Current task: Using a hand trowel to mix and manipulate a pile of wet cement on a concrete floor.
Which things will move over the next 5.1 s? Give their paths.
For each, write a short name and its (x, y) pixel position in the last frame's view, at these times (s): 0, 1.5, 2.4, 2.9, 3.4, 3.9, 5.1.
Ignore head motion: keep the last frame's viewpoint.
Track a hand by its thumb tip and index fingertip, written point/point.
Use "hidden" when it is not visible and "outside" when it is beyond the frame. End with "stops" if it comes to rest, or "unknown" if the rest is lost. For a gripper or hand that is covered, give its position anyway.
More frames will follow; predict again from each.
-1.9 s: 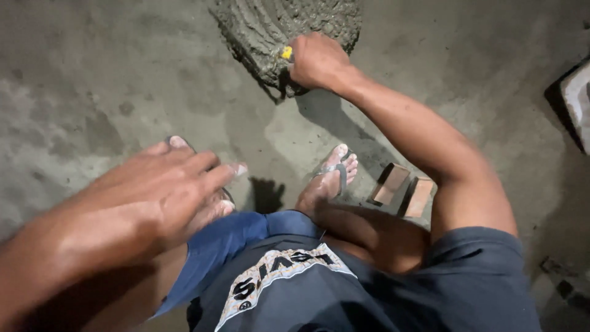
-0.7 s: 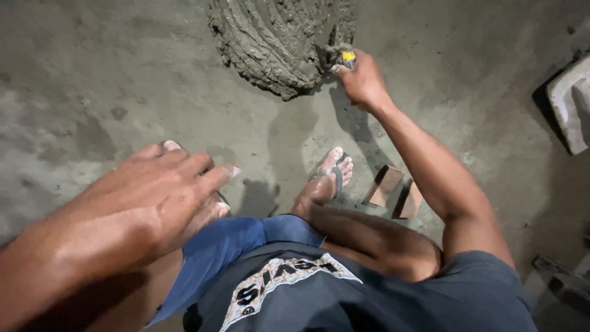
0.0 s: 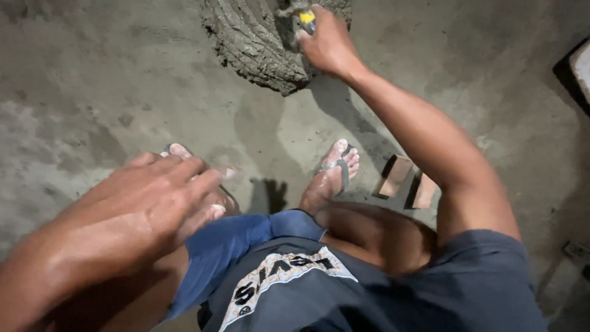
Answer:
pointed trowel with yellow and black handle: (299, 13) (280, 88) (311, 80) (317, 79) (326, 70) (335, 74) (356, 53)
left hand: (220, 212)/(227, 174) (218, 217)/(222, 188) (213, 213)/(216, 184) (214, 210)/(217, 178) (213, 209)/(222, 172) (209, 207)/(213, 182) (208, 204)/(209, 180)
right hand: (303, 35)/(309, 14) (300, 109)/(300, 96) (330, 95)/(335, 94) (333, 91)/(335, 79) (346, 87)/(344, 84) (351, 89)/(347, 83) (367, 74)/(363, 68)

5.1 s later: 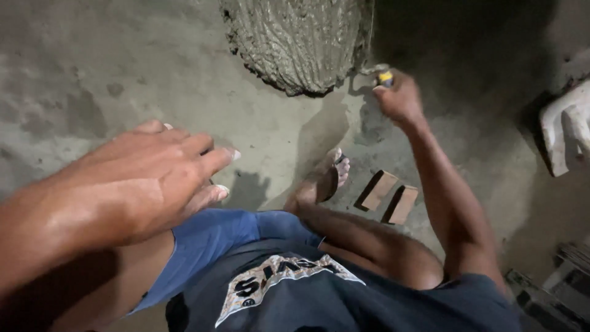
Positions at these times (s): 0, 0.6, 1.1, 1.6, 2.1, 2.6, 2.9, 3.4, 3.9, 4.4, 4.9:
pointed trowel with yellow and black handle: (372, 70) (397, 75) (362, 58) (321, 78) (411, 16) (343, 46) (320, 84) (410, 57) (359, 59) (338, 75) (482, 93)
left hand: (223, 195)/(223, 170) (217, 199)/(214, 176) (220, 203)/(219, 176) (227, 200)/(225, 175) (222, 203)/(220, 177) (226, 206)/(224, 182) (234, 200)/(231, 176) (219, 199)/(214, 176) (225, 205)/(226, 180) (230, 199)/(226, 179) (213, 188)/(201, 174)
right hand: (379, 91)/(375, 86) (393, 101)/(403, 89) (363, 79)/(371, 79) (339, 84)/(334, 95) (405, 40)/(413, 32) (358, 60)/(347, 53) (348, 92)/(337, 99) (404, 84)/(416, 74) (366, 74)/(366, 77) (357, 89)/(351, 98) (469, 118)/(478, 115)

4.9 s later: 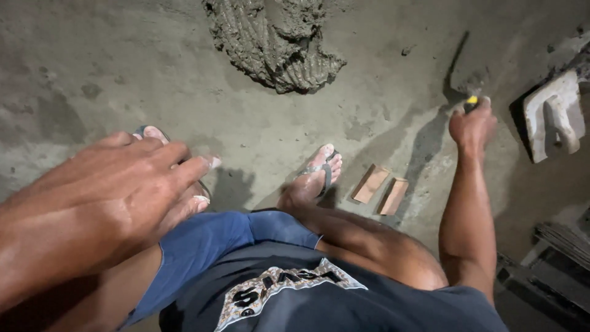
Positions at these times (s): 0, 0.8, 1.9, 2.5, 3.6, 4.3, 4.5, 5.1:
pointed trowel with yellow and black handle: (472, 85) (327, 87) (417, 16) hidden (306, 78) (311, 81) (313, 81) (278, 116)
left hand: (202, 205)/(188, 189) (203, 224)/(199, 195) (208, 213)/(200, 190) (199, 229)/(192, 207) (233, 221)/(225, 197) (228, 229)/(215, 202) (225, 222)/(218, 196) (217, 217)/(214, 190)
right hand: (459, 110)/(468, 107) (328, 109)/(333, 108) (418, 41)/(432, 28) outside (333, 83)/(323, 96) (327, 89)/(345, 83) (330, 90)/(347, 84) (310, 128)/(307, 127)

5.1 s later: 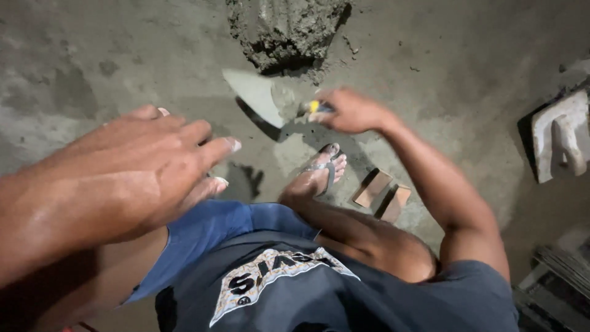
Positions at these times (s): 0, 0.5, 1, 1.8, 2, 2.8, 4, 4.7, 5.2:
pointed trowel with yellow and black handle: (290, 105) (277, 72) (307, 48) (247, 40) (289, 33) (407, 7) (340, 115) (342, 58) (321, 49)
left hand: (223, 188)/(223, 163) (231, 202)/(230, 173) (230, 194)/(229, 165) (233, 208)/(233, 178) (228, 204)/(222, 178) (224, 196)/(215, 170) (232, 183)/(223, 162) (235, 190)/(227, 167) (236, 191)/(236, 163)
right hand: (321, 119)/(317, 119) (291, 84)/(303, 83) (323, 54)/(317, 73) (247, 59)/(254, 69) (294, 50)/(288, 54) (399, 39)/(410, 30) (367, 118)/(371, 116) (367, 73)/(378, 62) (345, 56)/(348, 76)

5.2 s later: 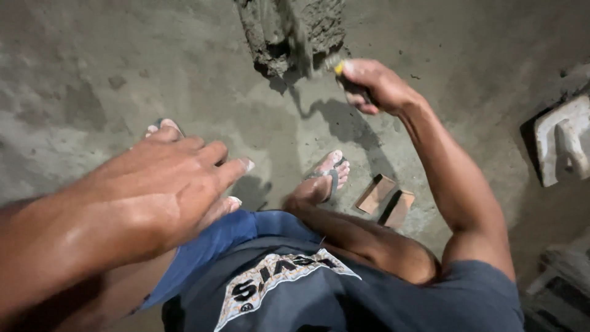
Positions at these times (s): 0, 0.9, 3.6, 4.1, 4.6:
pointed trowel with yellow and black handle: (319, 63) (301, 78) (380, 55) (385, 54) (390, 46)
left hand: (237, 205)/(236, 176) (238, 208)/(229, 187) unknown
right hand: (342, 70)/(346, 89) (317, 101)/(329, 100) (374, 60)/(381, 52) (379, 57)/(388, 49) (390, 45)/(396, 39)

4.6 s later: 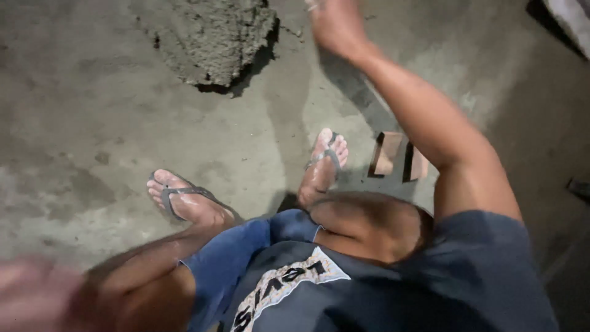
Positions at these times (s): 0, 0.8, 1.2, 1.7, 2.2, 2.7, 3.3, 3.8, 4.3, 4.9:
pointed trowel with yellow and black handle: (312, 3) (273, 28) (322, 24) (373, 58) (259, 57) (215, 66) (289, 103) (257, 58) (241, 115) (229, 92)
left hand: (174, 271)/(185, 269) (173, 270)/(169, 230) (185, 255)/(178, 218) (164, 255)/(159, 222) (176, 284)/(173, 258) (201, 262)/(199, 238) (191, 256)/(188, 231) (193, 266)/(188, 236) (198, 263)/(196, 229) (199, 273)/(196, 239)
right hand: (309, 2)/outside (282, 63)/(280, 41) (327, 52)/(330, 34) (370, 85)/(372, 86) (267, 83)/(274, 78) (227, 78)/(226, 89) (321, 85)/(325, 91) (308, 39)/(296, 38) (263, 120)/(270, 115) (262, 107)/(263, 101)

